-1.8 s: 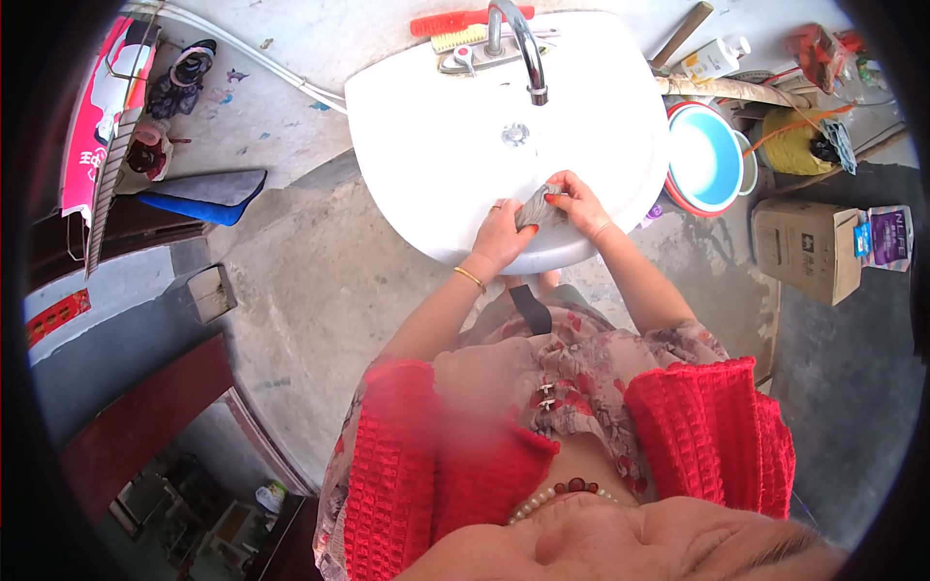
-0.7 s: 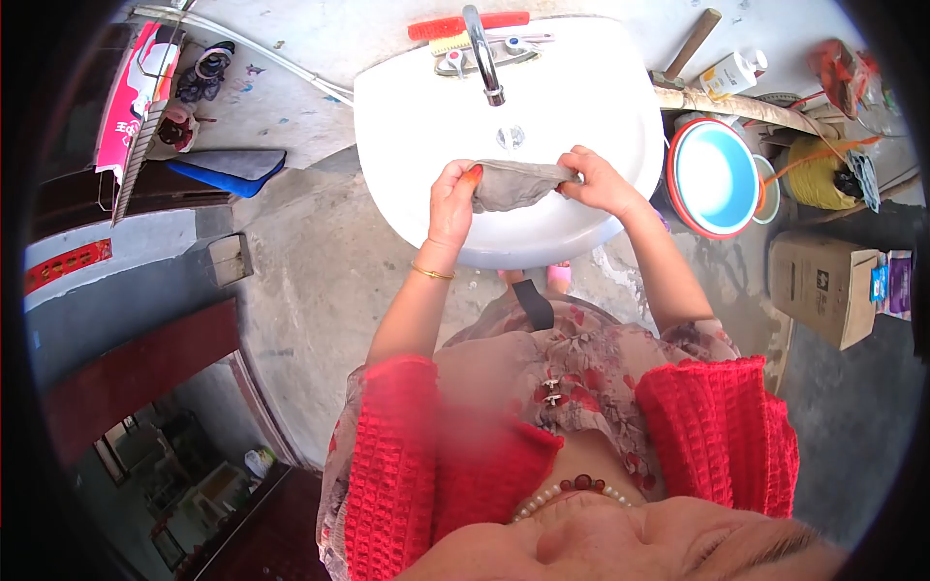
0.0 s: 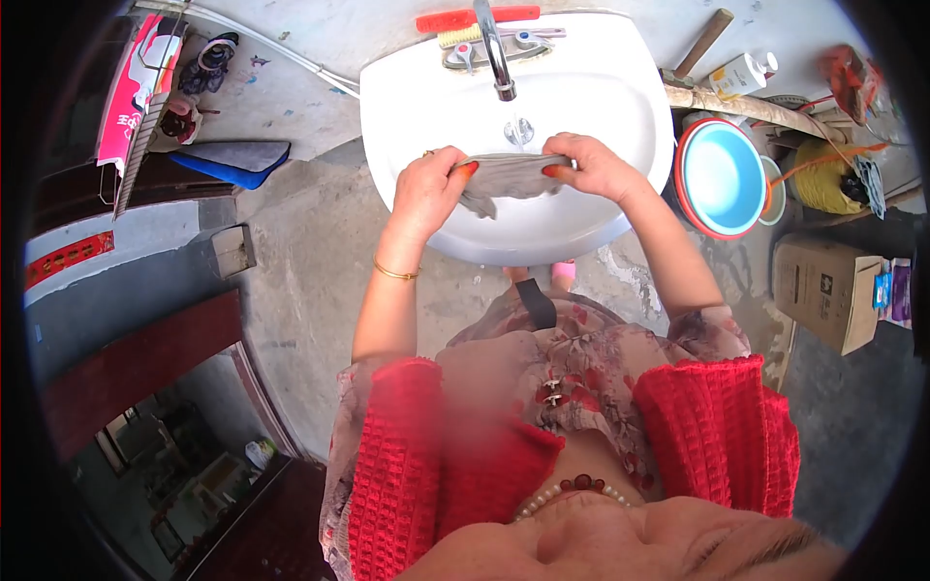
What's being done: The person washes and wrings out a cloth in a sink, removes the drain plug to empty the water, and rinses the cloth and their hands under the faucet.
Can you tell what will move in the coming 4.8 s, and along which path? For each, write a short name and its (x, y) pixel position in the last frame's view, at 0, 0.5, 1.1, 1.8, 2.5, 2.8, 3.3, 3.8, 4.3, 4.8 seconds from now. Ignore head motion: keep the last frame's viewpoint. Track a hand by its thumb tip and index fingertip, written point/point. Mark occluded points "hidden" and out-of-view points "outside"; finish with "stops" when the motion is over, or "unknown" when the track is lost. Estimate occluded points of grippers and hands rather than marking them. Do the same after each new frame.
gray cloth: (509, 177) (520, 147) (464, 154) (479, 178) (513, 153) (476, 150) stops
left hand: (468, 170)/(464, 166) (433, 141)/(433, 139) (446, 139)/(445, 139) (432, 146)/(429, 145) (453, 171)/(459, 161) (455, 130)/(499, 129) (539, 106)/(551, 116) (530, 144)/(534, 151) (531, 151)/(537, 144) (385, 113)/(412, 78)
right hand: (553, 171)/(548, 160) (587, 125)/(585, 124) (561, 158)/(557, 151) (556, 170)/(552, 162) (602, 179)/(587, 162) (589, 138)/(571, 132) (562, 131)/(546, 120) (527, 135)/(507, 141) (528, 143)/(519, 147) (624, 16)/(572, 4)

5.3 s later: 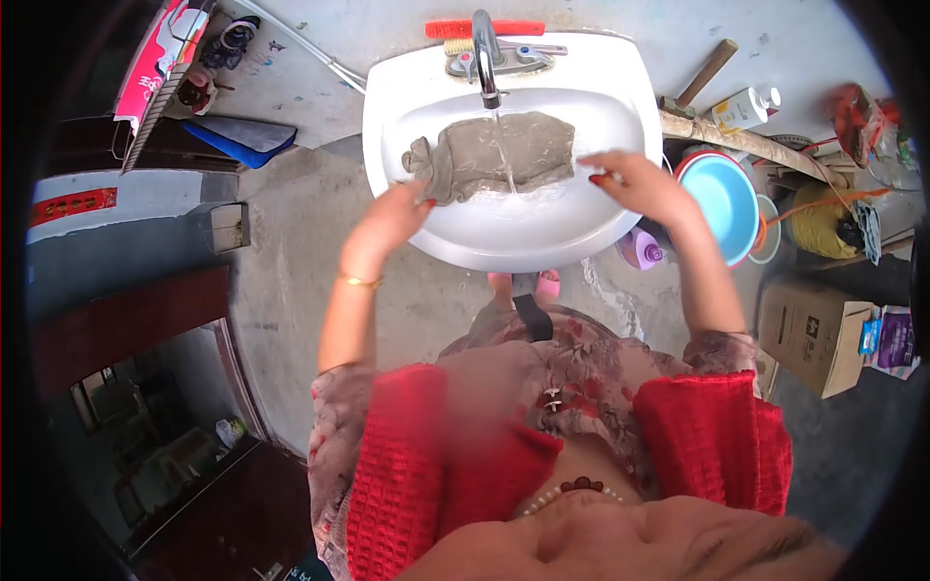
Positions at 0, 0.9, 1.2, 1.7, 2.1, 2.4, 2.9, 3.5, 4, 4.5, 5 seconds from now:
left hand: (432, 199)/(430, 180) (347, 300)/(360, 242) (332, 274)/(330, 242) (279, 495)/(295, 487) (159, 540)/(149, 522) unknown
right hand: (602, 183)/(583, 162) (768, 266)/(721, 233) (577, 228)/(561, 205) (500, 540)/(465, 531) outside unknown

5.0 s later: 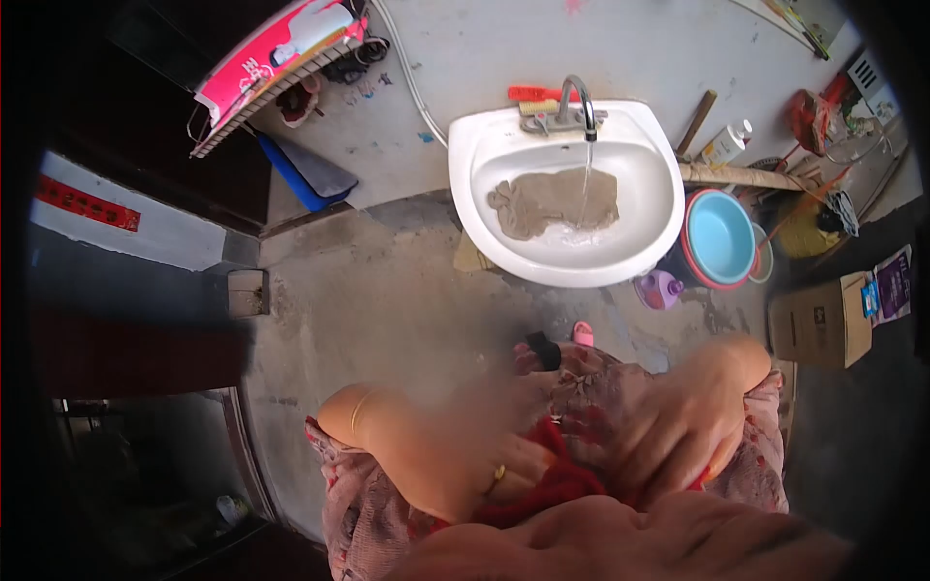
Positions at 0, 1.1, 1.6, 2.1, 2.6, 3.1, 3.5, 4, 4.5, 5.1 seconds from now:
gray cloth: (555, 202) (555, 202) (552, 197) (535, 199) (541, 192) (543, 190) (553, 201) (558, 195) (575, 200) (574, 180)
left hand: (512, 514)/(536, 505) (542, 225)/(548, 224) (560, 210)/(550, 213) (562, 190)/(571, 194) (560, 192)/(568, 188) (555, 203)/(564, 202) (579, 227)/(573, 228) (547, 193)/(556, 201) (554, 195)/(565, 194) (550, 165)/(553, 169)
right hand: (712, 491)/(650, 500) (600, 130)/(598, 117) (597, 187)/(596, 169) (572, 205)/(567, 198) (561, 188)/(562, 188) (559, 197)/(553, 196) (573, 207)/(569, 195) (550, 212)/(549, 209) (554, 199)/(556, 207) (594, 161)/(598, 165)

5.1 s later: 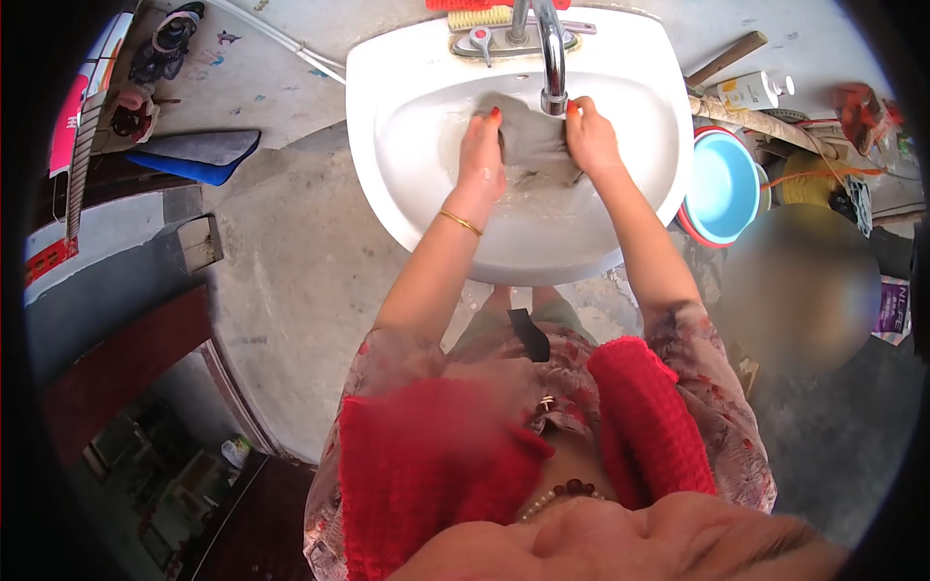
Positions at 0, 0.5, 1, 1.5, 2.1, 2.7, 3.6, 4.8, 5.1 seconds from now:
gray cloth: (532, 139) (517, 152) (521, 159) (544, 160) (532, 147) (534, 140) (546, 158) (555, 154) (546, 169)
left hand: (495, 117)/(501, 118) (487, 175)/(477, 168) (474, 141)/(494, 148) (497, 144)/(512, 142) (505, 120)/(497, 121) (484, 118)/(508, 131) (479, 140)/(499, 140) (503, 132)/(516, 133) (509, 137)/(524, 141)
right hand: (568, 108)/(575, 110) (526, 178)/(513, 156) (472, 193)/(467, 183) (487, 153)/(490, 155) (567, 94)/(568, 100) (496, 152)/(488, 149) (485, 147)/(489, 155) (514, 124)/(515, 127) (522, 125)/(524, 135)

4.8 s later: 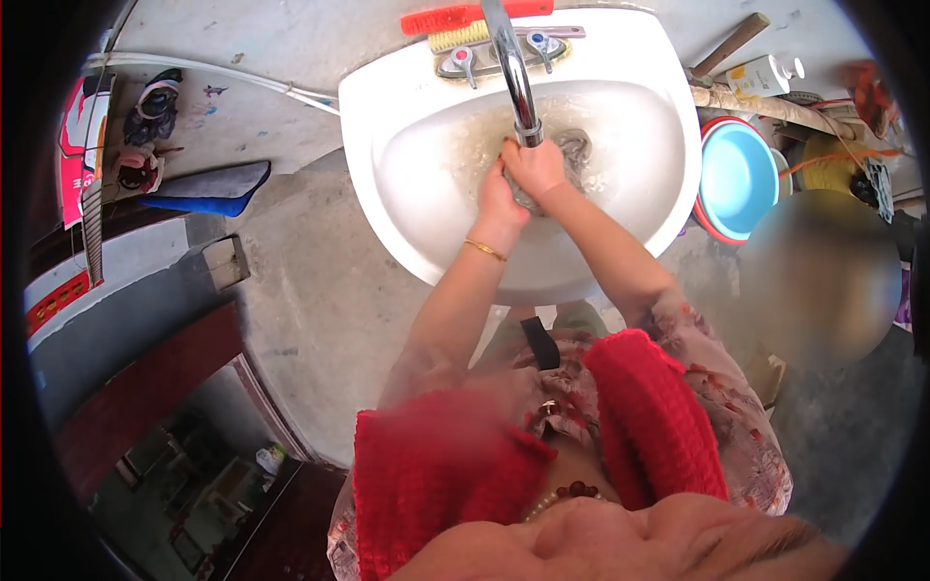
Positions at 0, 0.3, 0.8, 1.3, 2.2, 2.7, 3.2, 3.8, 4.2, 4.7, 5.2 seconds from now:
gray cloth: (552, 171) (544, 188) (522, 179) (547, 182) (515, 187) (531, 163) (524, 165) (521, 186) (500, 166) (506, 173) (522, 171)
left hand: (499, 152)/(513, 151) (504, 158)/(520, 160) (468, 158)/(479, 151) (487, 164)/(504, 168) (479, 170)/(495, 173) (464, 154)/(476, 148) (476, 168)/(491, 165) (484, 169)/(501, 165) (444, 129)/(464, 119) (481, 173)/(478, 178) (497, 173)/(511, 171)
right hand: (506, 145)/(509, 147) (515, 145)/(519, 153) (542, 111)/(545, 108) (498, 187)/(495, 178) (484, 199)/(484, 197) (572, 107)/(572, 93) (507, 182)/(506, 167) (519, 158)/(522, 147) (545, 156)/(540, 167) (559, 167)/(564, 150) (492, 182)/(493, 176)

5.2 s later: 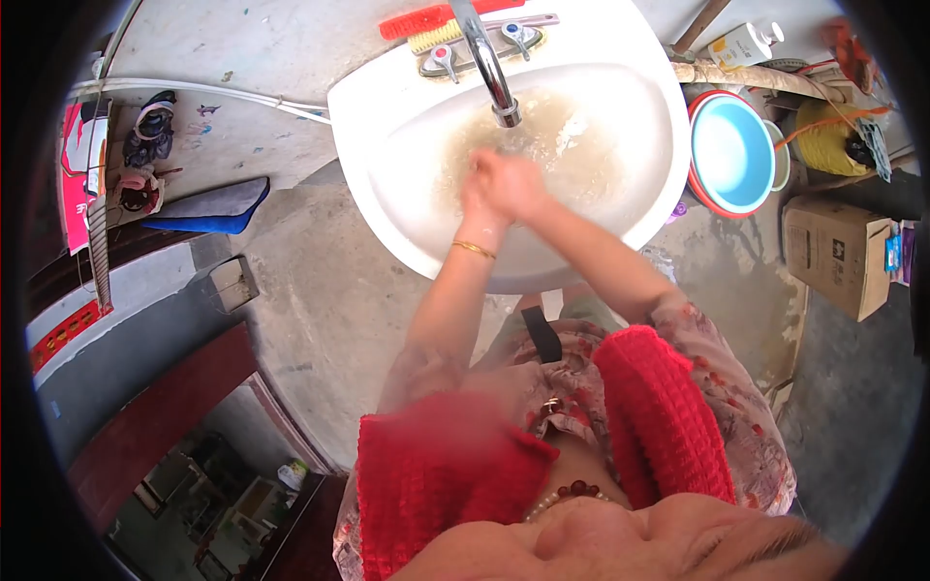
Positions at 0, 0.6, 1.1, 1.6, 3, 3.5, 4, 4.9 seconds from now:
gray cloth: (511, 160) (530, 155) (521, 160) (508, 194) hidden (501, 217) (470, 214) (388, 163)
left hand: (486, 164)/(500, 161) (488, 161)/(484, 154) (464, 187)/(464, 190) (497, 170)/(514, 168) (537, 185)/(540, 156) (556, 260)/(558, 259) (462, 236)/(455, 218) (398, 185)/(376, 167)
right hand: (480, 172)/(482, 167) (579, 135)/(579, 110) (527, 213)/(521, 197) (516, 191)/(511, 171) (515, 161)/(496, 156) (479, 221)/(468, 239) (467, 186)/(453, 190) (510, 147)/(505, 125)

